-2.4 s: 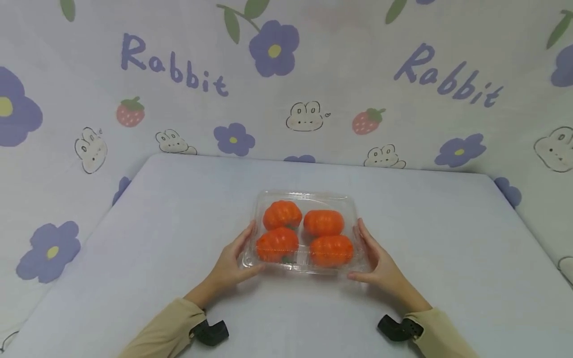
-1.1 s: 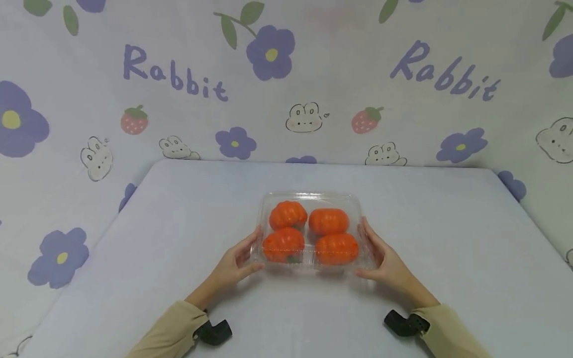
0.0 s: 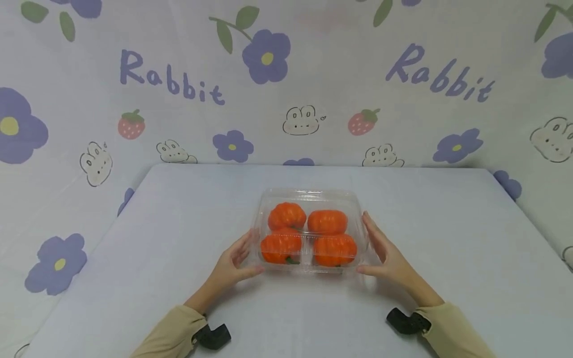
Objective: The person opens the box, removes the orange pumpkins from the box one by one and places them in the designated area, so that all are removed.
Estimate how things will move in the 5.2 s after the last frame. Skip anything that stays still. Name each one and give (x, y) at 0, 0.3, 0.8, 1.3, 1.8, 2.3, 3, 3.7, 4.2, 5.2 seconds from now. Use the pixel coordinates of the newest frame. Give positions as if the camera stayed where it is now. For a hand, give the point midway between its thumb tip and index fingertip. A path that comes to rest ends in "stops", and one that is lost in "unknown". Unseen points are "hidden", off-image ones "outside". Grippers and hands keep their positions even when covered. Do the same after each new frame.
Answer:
right hand: (358, 237) (360, 230) (360, 217) (359, 198) (355, 187) (353, 184) (352, 184) (351, 193) (356, 195) (351, 234)

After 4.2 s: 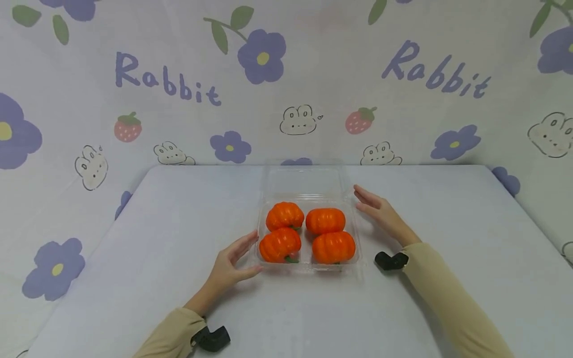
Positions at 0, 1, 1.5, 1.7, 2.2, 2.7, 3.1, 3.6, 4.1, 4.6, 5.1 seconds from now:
small orange pumpkin: (334, 248) (334, 248) (332, 248) (333, 246) (333, 244) (331, 244) (332, 242) (337, 237) (340, 233) (341, 232) (346, 230)
right hand: (354, 194) (349, 232) (345, 248) (341, 244) (338, 241) (337, 242) (341, 238) (348, 230) (348, 221) (351, 220) (354, 218)

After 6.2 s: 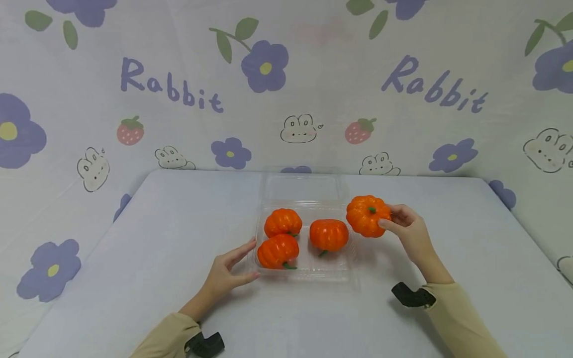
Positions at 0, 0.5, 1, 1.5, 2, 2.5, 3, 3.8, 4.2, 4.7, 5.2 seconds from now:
small orange pumpkin: (369, 216) (380, 221) (379, 225) stops
right hand: (376, 210) (386, 212) (384, 215) (388, 207) (366, 211) (348, 222) (334, 239) (328, 233) (326, 226) (328, 223) (332, 219)

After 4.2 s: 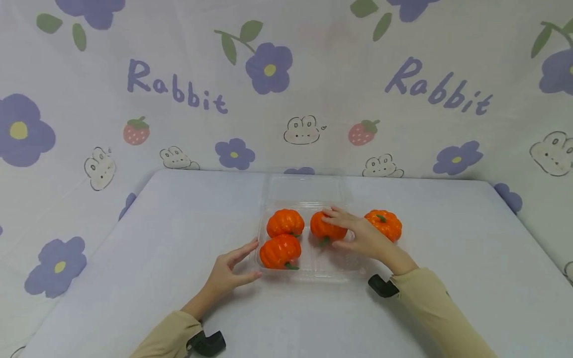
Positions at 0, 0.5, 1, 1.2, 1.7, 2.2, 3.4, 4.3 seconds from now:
small orange pumpkin: (329, 226) (327, 225) (328, 226) (328, 227) (331, 223) (329, 220) (377, 213) (422, 216)
right hand: (328, 227) (330, 225) (334, 221) (335, 222) (338, 214) (336, 212) (384, 207) (428, 213)

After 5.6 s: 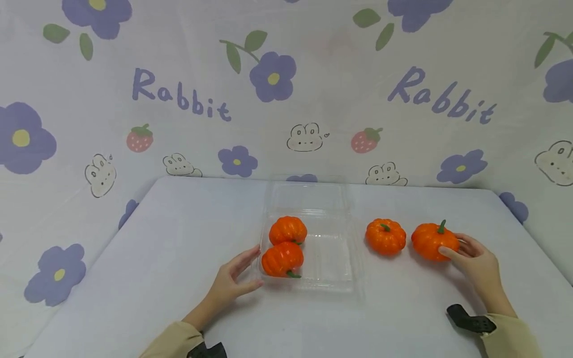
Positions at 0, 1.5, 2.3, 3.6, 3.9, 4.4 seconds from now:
right hand: (438, 234) (432, 237) (434, 234) (415, 211) (403, 213) (374, 214)

